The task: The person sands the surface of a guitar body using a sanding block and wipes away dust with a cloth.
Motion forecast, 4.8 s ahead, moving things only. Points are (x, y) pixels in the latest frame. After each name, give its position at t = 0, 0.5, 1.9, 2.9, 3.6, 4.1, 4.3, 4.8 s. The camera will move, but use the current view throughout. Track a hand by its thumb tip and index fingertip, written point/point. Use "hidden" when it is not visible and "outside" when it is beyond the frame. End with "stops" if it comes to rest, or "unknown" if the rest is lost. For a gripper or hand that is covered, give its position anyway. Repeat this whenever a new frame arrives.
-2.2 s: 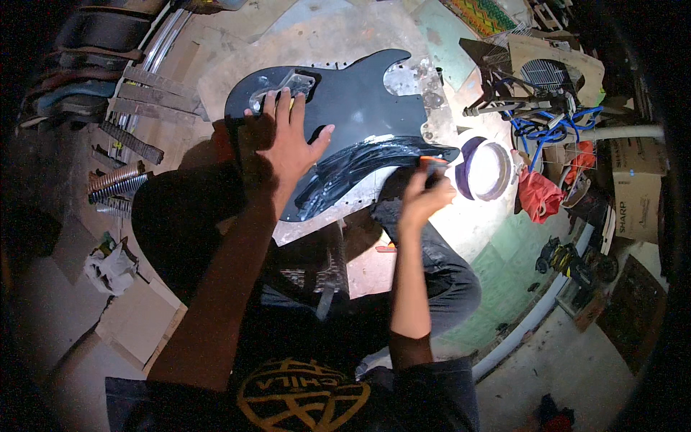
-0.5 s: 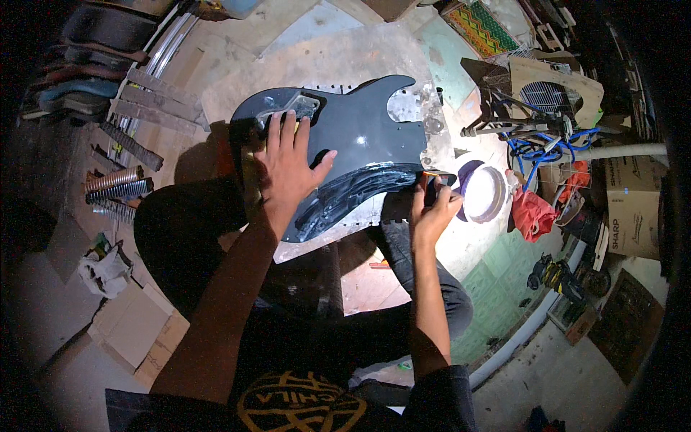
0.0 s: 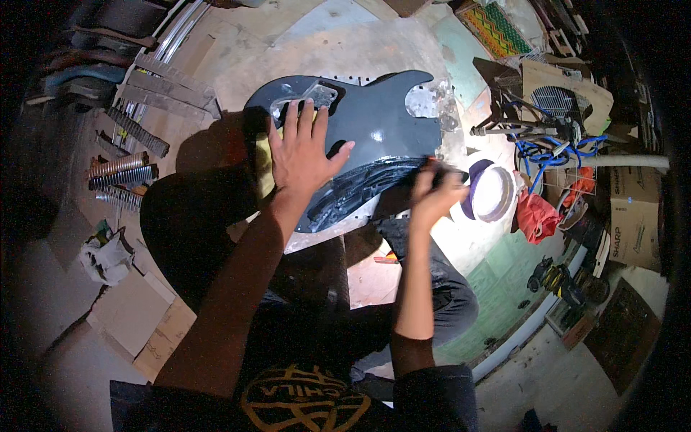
orange and black sanding block: (438, 174) (336, 206) (487, 219) (467, 232) (467, 228) (468, 232) (471, 238) (477, 246)
yellow and grey cloth: (262, 162) (262, 162) (279, 150) (293, 194) (348, 162) (391, 158) (402, 162) (418, 161)
left hand: (345, 144)/(319, 108) (346, 143)/(320, 106) (331, 135)/(303, 95) (342, 204)/(318, 153) (389, 183)/(389, 130) (420, 190)/(436, 146) (428, 188)/(447, 150) (443, 179)/(459, 152)
right hand: (420, 174)/(430, 174) (345, 213)/(342, 208) (488, 216)/(501, 216) (469, 229)/(478, 225) (468, 228)/(477, 221) (467, 231)/(478, 225) (471, 237)/(482, 231) (479, 245)/(489, 237)

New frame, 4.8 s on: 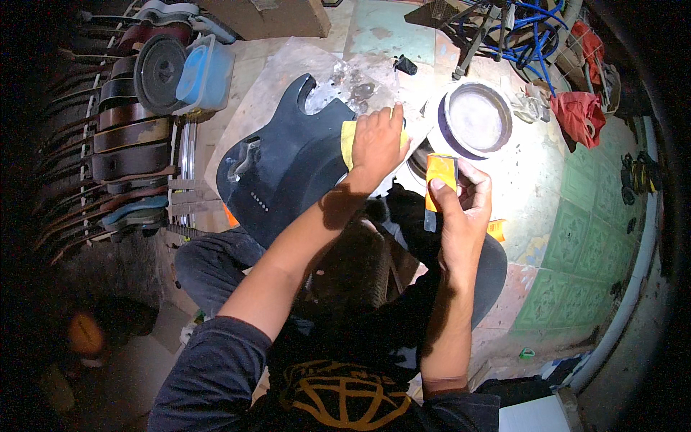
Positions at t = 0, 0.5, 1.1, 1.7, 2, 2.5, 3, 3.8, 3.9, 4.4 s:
orange and black sanding block: (441, 184) (442, 183) (449, 182) (436, 172) (430, 168) (446, 176) (439, 181) (439, 166) stops
yellow and grey cloth: (367, 143) (379, 129) (349, 84) (188, 270) (195, 271) (196, 282) stops
left hand: (409, 141)/(398, 106) (417, 126)/(405, 116) (355, 61)/(332, 65) (171, 240)/(162, 242) (196, 247)/(158, 246) (323, 195)/(274, 182) (418, 159)/(379, 115) (301, 181)/(263, 171) (347, 198)/(316, 173) (292, 204)/(261, 198)
right hand: (437, 181)/(455, 164) (438, 181)/(457, 164) (443, 177)/(462, 161) (428, 168)/(443, 148) (424, 165)/(442, 145) (442, 172)/(461, 156) (436, 176)/(455, 159) (438, 164)/(454, 148) stops

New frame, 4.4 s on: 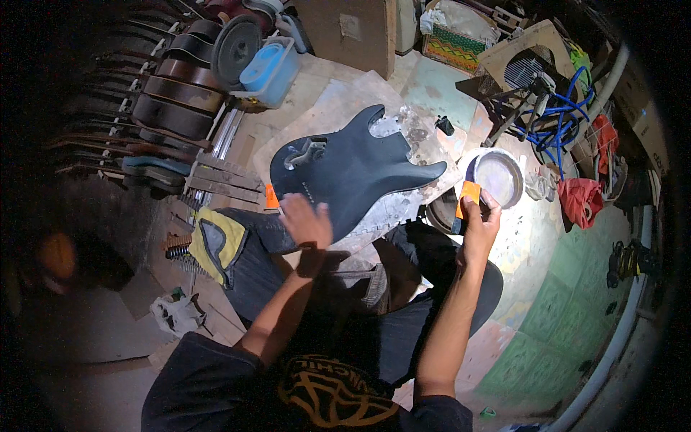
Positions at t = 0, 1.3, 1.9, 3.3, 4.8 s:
left hand: (329, 208)/(303, 194) (283, 154)/(261, 157) (306, 151)/(277, 147) (376, 173)/(364, 145) (367, 212)/(344, 188)

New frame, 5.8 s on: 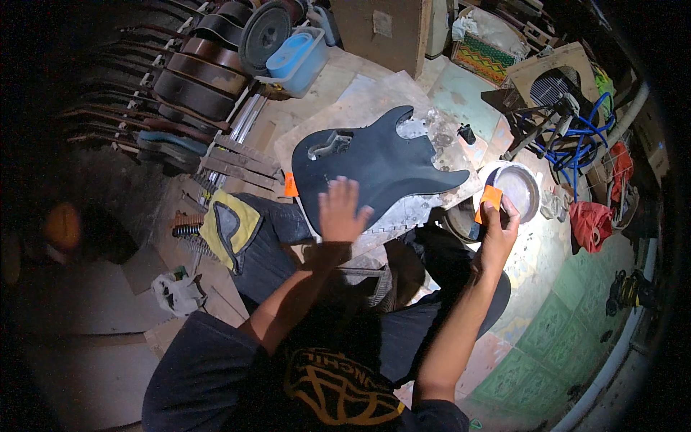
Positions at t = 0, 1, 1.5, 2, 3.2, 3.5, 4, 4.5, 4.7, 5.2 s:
orange and black sanding block: (489, 205) (481, 207) (481, 212) (483, 211) (483, 205) (481, 207) (482, 206) (476, 202) (472, 200) (477, 206)
left hand: (363, 207)/(345, 181) (387, 223)/(378, 195) (411, 207)/(402, 178) (422, 214)/(424, 183) (361, 241)/(363, 217) (370, 213)/(355, 182) (388, 171)/(375, 144) (373, 230)/(363, 195) (358, 181)/(328, 159) (445, 194)/(441, 158)
right hand: (488, 201)/(498, 195) (480, 203)/(493, 197) (481, 208)/(495, 201) (484, 206)/(497, 201) (484, 203)/(497, 198) (480, 204)/(490, 198) (480, 200)/(492, 196) (473, 199)/(485, 196) (471, 198)/(485, 194) (476, 201)/(490, 196)

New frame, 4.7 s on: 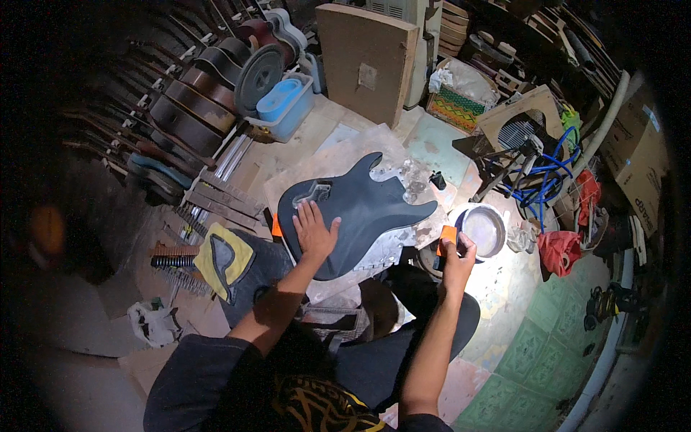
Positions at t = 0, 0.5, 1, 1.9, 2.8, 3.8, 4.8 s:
left hand: (345, 225)/(319, 204) (423, 238)/(420, 206) (385, 244)/(374, 215) (374, 288)/(366, 255) (363, 276)/(358, 243) (364, 270)/(369, 242) (423, 198)/(421, 186)
right hand: (446, 239)/(459, 235) (451, 241)/(462, 236) (457, 244)/(469, 241) (459, 241)/(470, 238) stops

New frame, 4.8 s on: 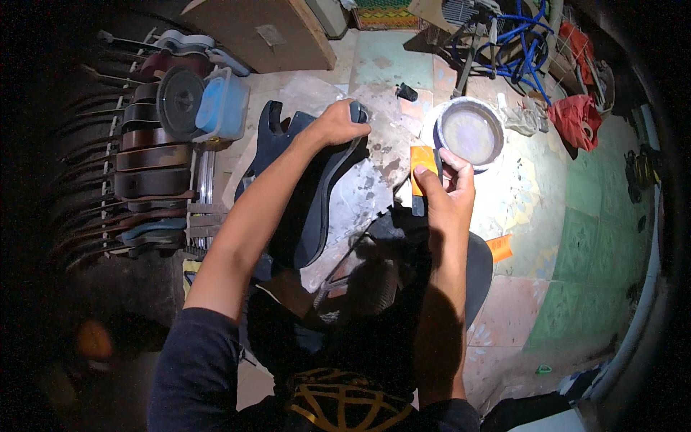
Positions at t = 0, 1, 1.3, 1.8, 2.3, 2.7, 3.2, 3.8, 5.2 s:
black electric guitar body: (302, 184) (252, 178) (247, 186) (246, 189) (244, 192) (251, 196) (255, 213) (239, 199) (254, 268)
orange and black sanding block: (424, 173) (429, 171) (410, 172) (400, 170) (400, 174) (478, 125) (485, 141) (472, 119) (228, 303)
left hand: (372, 129)/(365, 116) (143, 175)/(150, 168) (174, 188)/(170, 179) (175, 201)/(171, 191) (191, 226)/(167, 198) (208, 240)/(183, 202) (188, 253)/(170, 219) (210, 235)/(184, 200) (274, 304)/(241, 262)
right hand: (423, 166)/(442, 155) (441, 160)/(429, 148) (432, 157)/(403, 147) (408, 159)/(394, 158) (412, 160)/(390, 158) (478, 126)/(487, 117) (483, 146)/(489, 135) (474, 123)/(486, 115) (232, 327)/(219, 275)

